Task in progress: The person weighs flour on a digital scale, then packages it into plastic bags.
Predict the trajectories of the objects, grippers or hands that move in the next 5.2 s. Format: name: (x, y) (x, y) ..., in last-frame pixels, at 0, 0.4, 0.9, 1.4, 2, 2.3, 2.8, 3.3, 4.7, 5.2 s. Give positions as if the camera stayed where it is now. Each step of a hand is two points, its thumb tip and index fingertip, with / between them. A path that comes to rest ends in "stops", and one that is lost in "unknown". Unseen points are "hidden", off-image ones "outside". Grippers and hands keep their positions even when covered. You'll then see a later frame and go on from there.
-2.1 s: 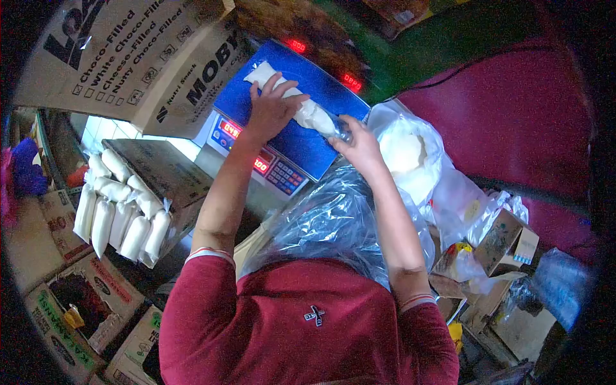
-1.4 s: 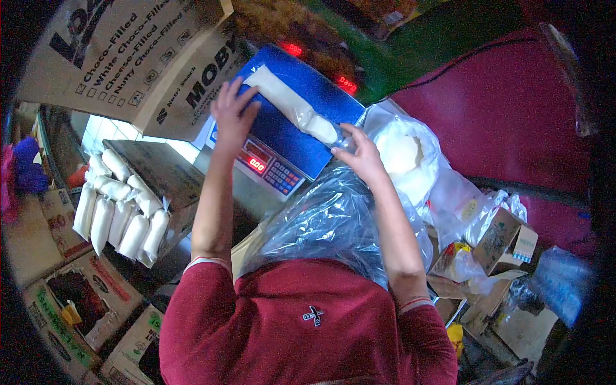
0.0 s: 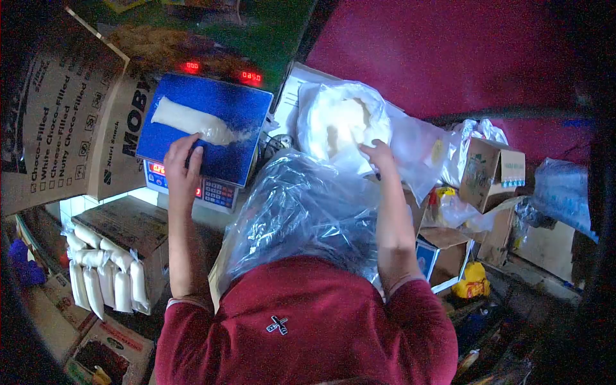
narrow clear plastic flour bag: (193, 120) (193, 120) (186, 123) (183, 123) (184, 125) (184, 125) (185, 120) (164, 114) (192, 145) (196, 139)
clear bottle scoop with black cap: (360, 150) (358, 136) (256, 137) (251, 134) (319, 132) (356, 136) (357, 145) stops
left hand: (199, 149)/(197, 137) (172, 154)/(168, 143) (202, 147)/(201, 136) (193, 150)/(192, 138) (120, 185)/(115, 175) (145, 167)/(141, 156) (228, 139)/(218, 125) (150, 91)/(150, 87) (227, 186)/(218, 174) (241, 162)/(225, 144)
right hand: (359, 149)/(372, 144) (355, 146)/(368, 132) (253, 154)/(259, 129) (244, 151)/(248, 125) (307, 153)/(312, 125) (348, 153)/(359, 132) (356, 151)/(374, 133) (414, 209)/(427, 197) (416, 221)/(420, 211) (411, 222)/(415, 213)

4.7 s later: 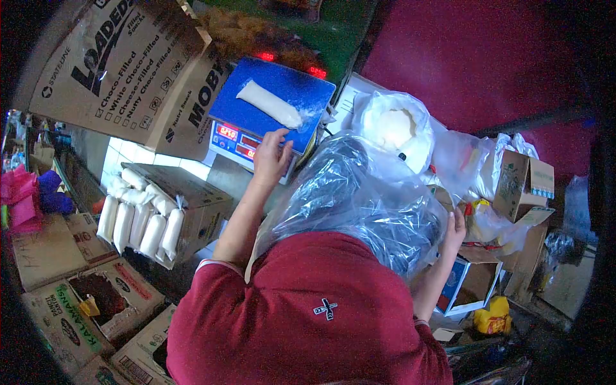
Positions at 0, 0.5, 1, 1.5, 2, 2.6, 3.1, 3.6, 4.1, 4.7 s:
narrow clear plastic flour bag: (269, 104) (273, 102) (371, 111) (476, 286) (422, 278) hidden hidden hidden hidden hidden
left hand: (292, 144)/(286, 132) (307, 128)/(296, 110) (378, 89)/(382, 84) (474, 276)/(475, 273) (405, 142)/(402, 134) (384, 124)/(381, 121) (432, 132)/(435, 123) (412, 141)/(421, 125) (412, 138)/(417, 125) (408, 142)/(417, 131)
right hand: (452, 214)/(456, 208) (447, 213)/(451, 207) (448, 223)/(472, 203) (471, 294)/(474, 291) (421, 280)/(419, 279) (428, 270)/(426, 270) (464, 182)/(466, 177) (426, 224)/(427, 224) (401, 217)/(400, 218) (412, 229)/(412, 227)

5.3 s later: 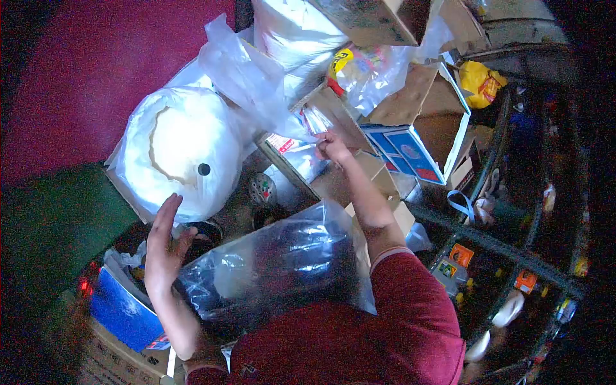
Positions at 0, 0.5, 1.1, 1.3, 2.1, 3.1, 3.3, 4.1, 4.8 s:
clear bottle scoop with black cap: (196, 166) (196, 166) (196, 166) (196, 166) (196, 166) (196, 166) (196, 166) (197, 134) (173, 154)
narrow clear plastic flour bag: (314, 125) (318, 150) (166, 197) (166, 220) (174, 185) (128, 200) (126, 195) (80, 227) (96, 214)
left hand: (192, 232)/(178, 199) (240, 231)/(243, 205) (147, 211)/(162, 195) (112, 202)/(148, 190) (127, 199)/(138, 200) (118, 201)/(114, 204) (122, 210)/(119, 209) (79, 239)/(72, 225) (96, 227)/(91, 210)
right hand: (319, 147)/(315, 139) (333, 143)/(333, 126) (174, 174)/(177, 147) (163, 194)/(157, 176) (241, 173)/(219, 146) (139, 200)/(145, 197) (135, 186)/(142, 183) (197, 146)/(198, 137) (189, 162)/(185, 143)

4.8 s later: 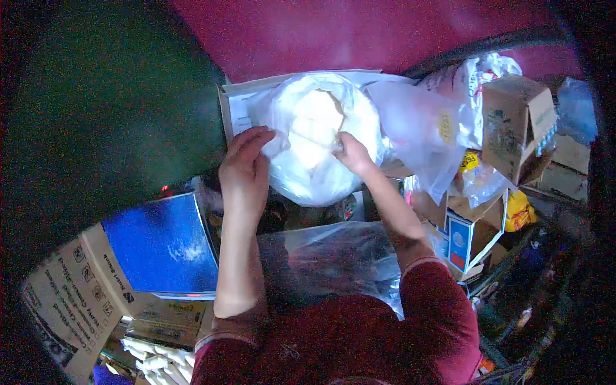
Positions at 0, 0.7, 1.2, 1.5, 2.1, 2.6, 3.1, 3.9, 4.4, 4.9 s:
clear bottle scoop with black cap: (321, 136) (364, 165) (364, 168) (361, 165) (360, 163) (344, 122) (317, 115) (363, 160) (370, 157) (357, 144)
narrow clear plastic flour bag: (275, 144) (322, 152) (326, 154) (326, 149) (320, 144) (306, 150) (306, 139) (322, 150) (323, 147) (305, 145)
left hand: (258, 156)/(269, 135) (321, 159)/(331, 136) (325, 163)/(333, 135) (324, 157)/(328, 130) (313, 158)/(319, 133) (293, 168)/(303, 141) (294, 159)/(304, 131) (321, 157)/(329, 128) (322, 155)/(327, 128) (296, 151)/(304, 130)
right hand: (335, 154)/(339, 137) (372, 182)/(382, 146) (374, 181)/(379, 148) (370, 177)/(372, 145) (370, 180)/(377, 141) (340, 126)/(350, 114) (318, 128)/(327, 112) (373, 175)/(377, 143) (365, 167)/(365, 133) (353, 152)/(361, 130)

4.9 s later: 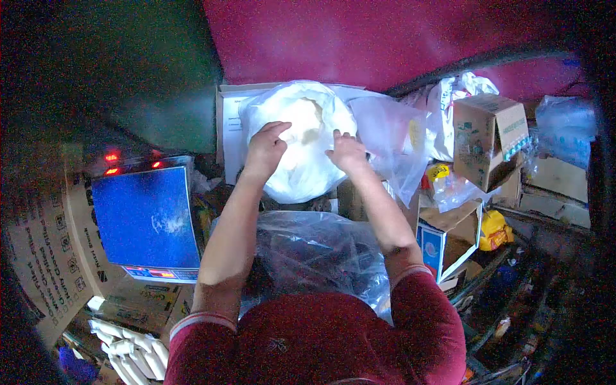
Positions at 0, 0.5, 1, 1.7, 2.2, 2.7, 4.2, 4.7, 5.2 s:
clear bottle scoop with black cap: (334, 145) (300, 131) (335, 143) (346, 150) (357, 150) (380, 200) (324, 152) (317, 138) (347, 139)
narrow clear plastic flour bag: (288, 138) (280, 121) (296, 139) (302, 145) (307, 144) (305, 157) (280, 133) (265, 115) (290, 138)
left hand: (279, 143)/(288, 125) (267, 139)/(278, 120) (286, 145)/(297, 126) (303, 151)/(310, 128) (302, 150)/(312, 130) (294, 149)/(307, 135) (260, 136)/(264, 115) (255, 133)/(262, 109) (285, 146)/(291, 118)
right hand: (330, 153)/(339, 134) (293, 131)/(303, 120) (341, 158)/(349, 136) (350, 158)/(344, 134) (353, 163)/(357, 133) (374, 210)/(395, 187) (316, 158)/(320, 143) (309, 145)/(312, 130) (356, 156)/(361, 126)

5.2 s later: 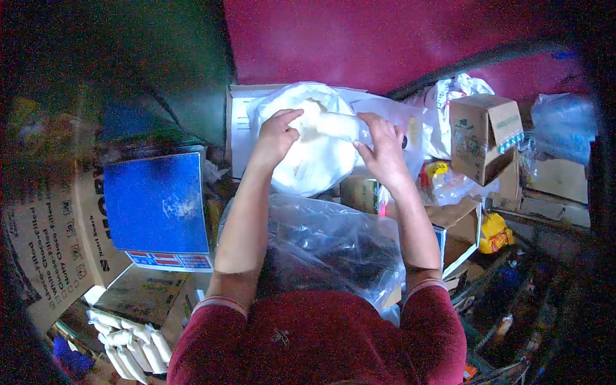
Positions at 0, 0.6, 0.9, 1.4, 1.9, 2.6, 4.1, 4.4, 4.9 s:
clear bottle scoop with black cap: (350, 128) (358, 123) (399, 158) (426, 220) (413, 228) (414, 234) (341, 165) (329, 162) (390, 227)
narrow clear plastic flour bag: (299, 126) (319, 124) (322, 126) (243, 175) (117, 199) (145, 209) (145, 209) (141, 208) (143, 200)
left hand: (293, 136)/(300, 111) (314, 136)/(320, 115) (309, 134)/(323, 122) (205, 190)/(220, 144) (106, 219)/(100, 197) unknown
right hand: (358, 144)/(363, 115) (347, 135)/(341, 110) (396, 168)/(405, 138) (419, 236)/(432, 217) (408, 239)/(424, 219) (405, 243)/(419, 223) (343, 181)/(360, 158) (321, 179)/(340, 147) (385, 237)/(401, 216)

